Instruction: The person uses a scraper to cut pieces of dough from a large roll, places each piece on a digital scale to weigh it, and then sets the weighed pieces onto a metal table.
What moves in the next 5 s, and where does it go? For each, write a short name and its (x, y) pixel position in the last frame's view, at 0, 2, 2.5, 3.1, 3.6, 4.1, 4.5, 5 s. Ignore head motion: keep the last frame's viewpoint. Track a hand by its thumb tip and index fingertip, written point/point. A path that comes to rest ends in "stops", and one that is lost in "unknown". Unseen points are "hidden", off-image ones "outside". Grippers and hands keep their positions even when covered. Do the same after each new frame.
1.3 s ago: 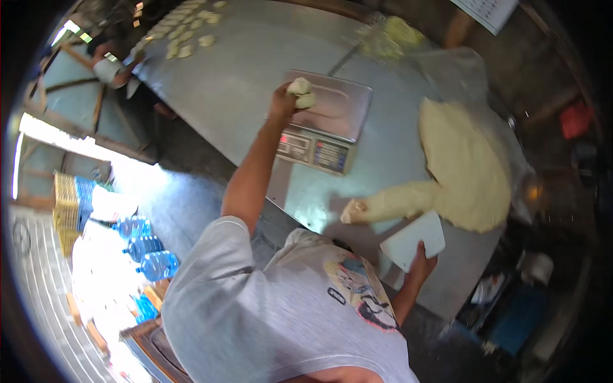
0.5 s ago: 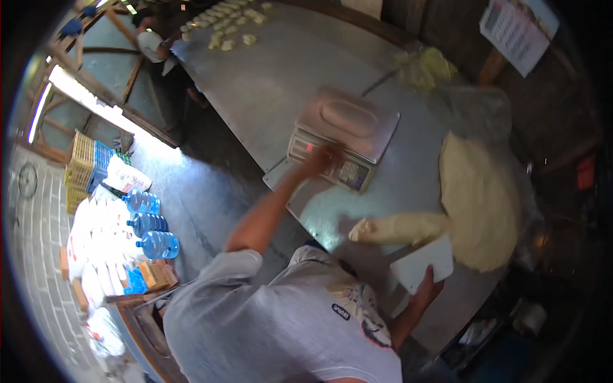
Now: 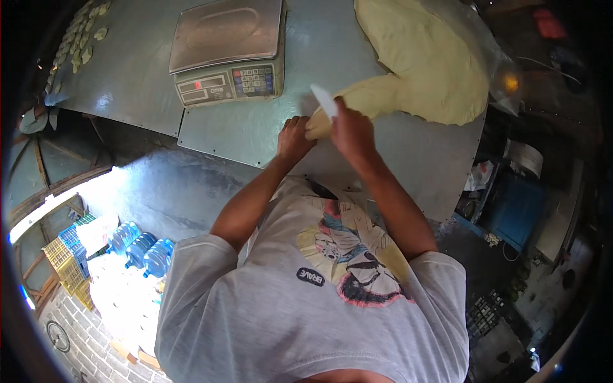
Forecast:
white plastic dough scraper: (325, 101) (387, 150) (314, 115) (376, 146) (374, 139) (374, 132) (386, 137) (359, 100)
small dough piece: hidden (220, 28) (220, 28) (220, 28) (237, 21) hidden hidden hidden
left hand: (315, 138)/(308, 115) (278, 56)/(277, 44) (308, 108)/(303, 106) (258, 7)/outside (254, 13)/(230, 1) unknown
right hand: (336, 117)/(339, 104) (394, 146)/(404, 137) (317, 111)/(326, 100) (379, 141)/(389, 130) (381, 136)/(391, 123) (379, 127)/(388, 113) (393, 130)/(400, 118) (363, 108)/(372, 92)

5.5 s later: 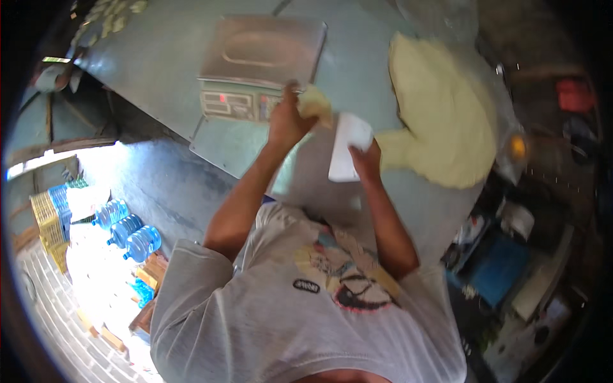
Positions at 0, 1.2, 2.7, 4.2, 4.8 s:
white plastic dough scraper: (349, 146) (386, 183) (376, 179) (397, 199) (389, 196)
small dough piece: (315, 104) (253, 48) stops
left hand: (311, 112)/(298, 90) (293, 53)/(283, 34) (339, 161)/(337, 146) (366, 165)/(373, 148) (324, 109)/(318, 82)
right hand: (351, 143)/(358, 129) (389, 180)/(402, 169) (380, 179)/(390, 169) (405, 199)/(416, 191) (397, 193)/(408, 185)

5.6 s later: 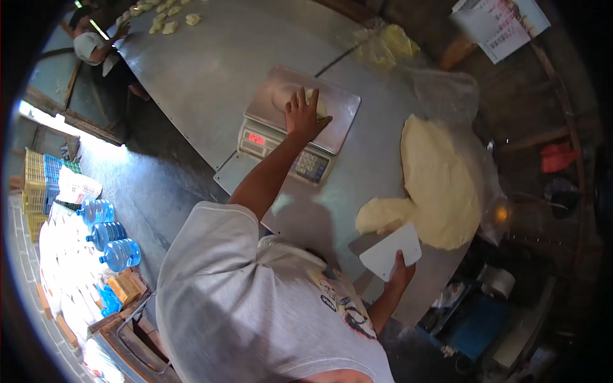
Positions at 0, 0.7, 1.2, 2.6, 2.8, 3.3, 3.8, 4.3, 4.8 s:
white plastic dough scraper: (391, 252) (389, 241) (448, 252) (351, 230) (341, 218) (380, 274) (383, 241) (361, 238) (387, 265)
large dough mass with a strip: (440, 187) (440, 187) (440, 187) (441, 199) (441, 191) (440, 189) (438, 189) (441, 200) (441, 200)
right hand: (399, 250)/(409, 244) (399, 239)/(404, 231) (450, 253)/(458, 246) (356, 242)/(358, 236) (346, 235)/(348, 227) (384, 272)/(391, 267) (385, 241)/(394, 234) (366, 237)/(374, 228) (394, 265)/(401, 259)

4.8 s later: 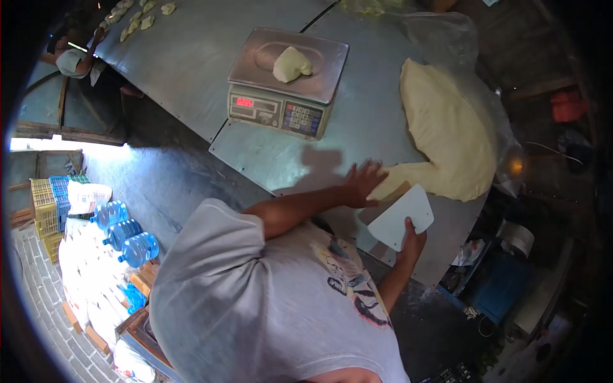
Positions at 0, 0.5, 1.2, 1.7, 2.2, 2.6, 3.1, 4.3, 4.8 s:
white plastic dough scraper: (400, 217) (395, 212) (363, 171) (388, 217) (350, 186) (366, 196) (404, 226) (376, 203) (351, 167)
small dough piece: (291, 64) (314, 91) (343, 150) (291, 68) (291, 68) (291, 68) (291, 68) (346, 158) (343, 163)
left hand: (376, 190)/(386, 158) (320, 102)/(306, 74) (343, 155)/(338, 128) (355, 178)/(356, 159) (341, 184)/(343, 177) (340, 147)/(336, 138) (358, 186)/(365, 175) (344, 162)/(347, 138) (340, 174)/(345, 154)
right hand: (407, 216)/(415, 210) (399, 211)/(407, 204) (366, 170)/(378, 161) (394, 217)/(403, 211) (354, 184)/(366, 177) (372, 192)/(381, 182) (411, 228)/(419, 222) (382, 202)/(392, 194) (354, 168)/(364, 160)

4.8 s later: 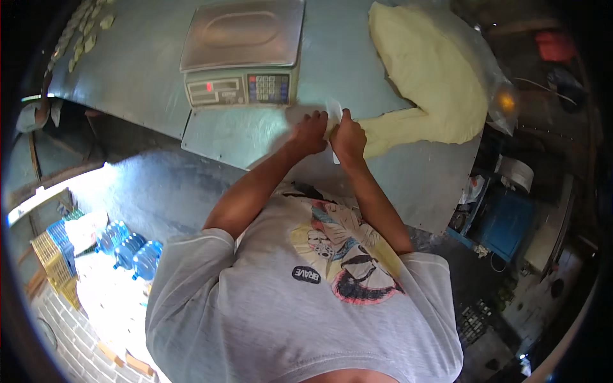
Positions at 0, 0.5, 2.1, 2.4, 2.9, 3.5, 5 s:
white plastic dough scraper: (334, 126) (375, 135) (341, 138) (370, 158) (384, 162) (380, 144) (351, 104)
large dough mass with a strip: (434, 79) (434, 79) (434, 79) (434, 79) (434, 79) (434, 79) (447, 92)
small dough piece: (325, 124) (334, 115) (248, 34) (248, 34) (248, 22) hidden hidden
left hand: (323, 136)/(325, 114) (325, 122)/(329, 100) (321, 116)/(314, 106) (251, 14)/(235, 1) (259, 22)/(231, 15) unknown
right hand: (337, 127)/(347, 117) (377, 135)/(390, 125) (342, 132)/(348, 120) (377, 155)/(382, 145) (392, 159)/(395, 149) (391, 143)/(391, 132) (357, 115)/(360, 108)

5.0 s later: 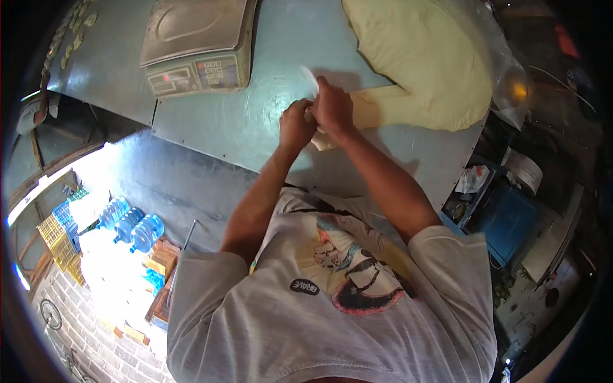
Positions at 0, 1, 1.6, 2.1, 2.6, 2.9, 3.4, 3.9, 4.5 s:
white plastic dough scraper: (311, 81) (373, 157) (310, 116) (370, 152) (324, 110) (326, 132) (352, 146) (371, 158) (392, 159)
large dough mass with a strip: (426, 65) (420, 54) stops
left hand: (314, 112)/(310, 102) (232, 23)/(200, 14) (285, 98)/(275, 93) (332, 126)/(326, 109) (314, 122)/(310, 112) (307, 132)/(303, 120) (234, 32)/(209, 19) (327, 130)/(328, 118) (289, 62)/(273, 34)
right hand: (319, 93)/(323, 85) (374, 151)/(386, 140) (313, 111)/(318, 99) (374, 148)/(384, 136) (325, 107)/(332, 97) (325, 126)/(336, 108) (356, 145)/(366, 128) (380, 156)/(389, 141) (399, 159)/(409, 146)

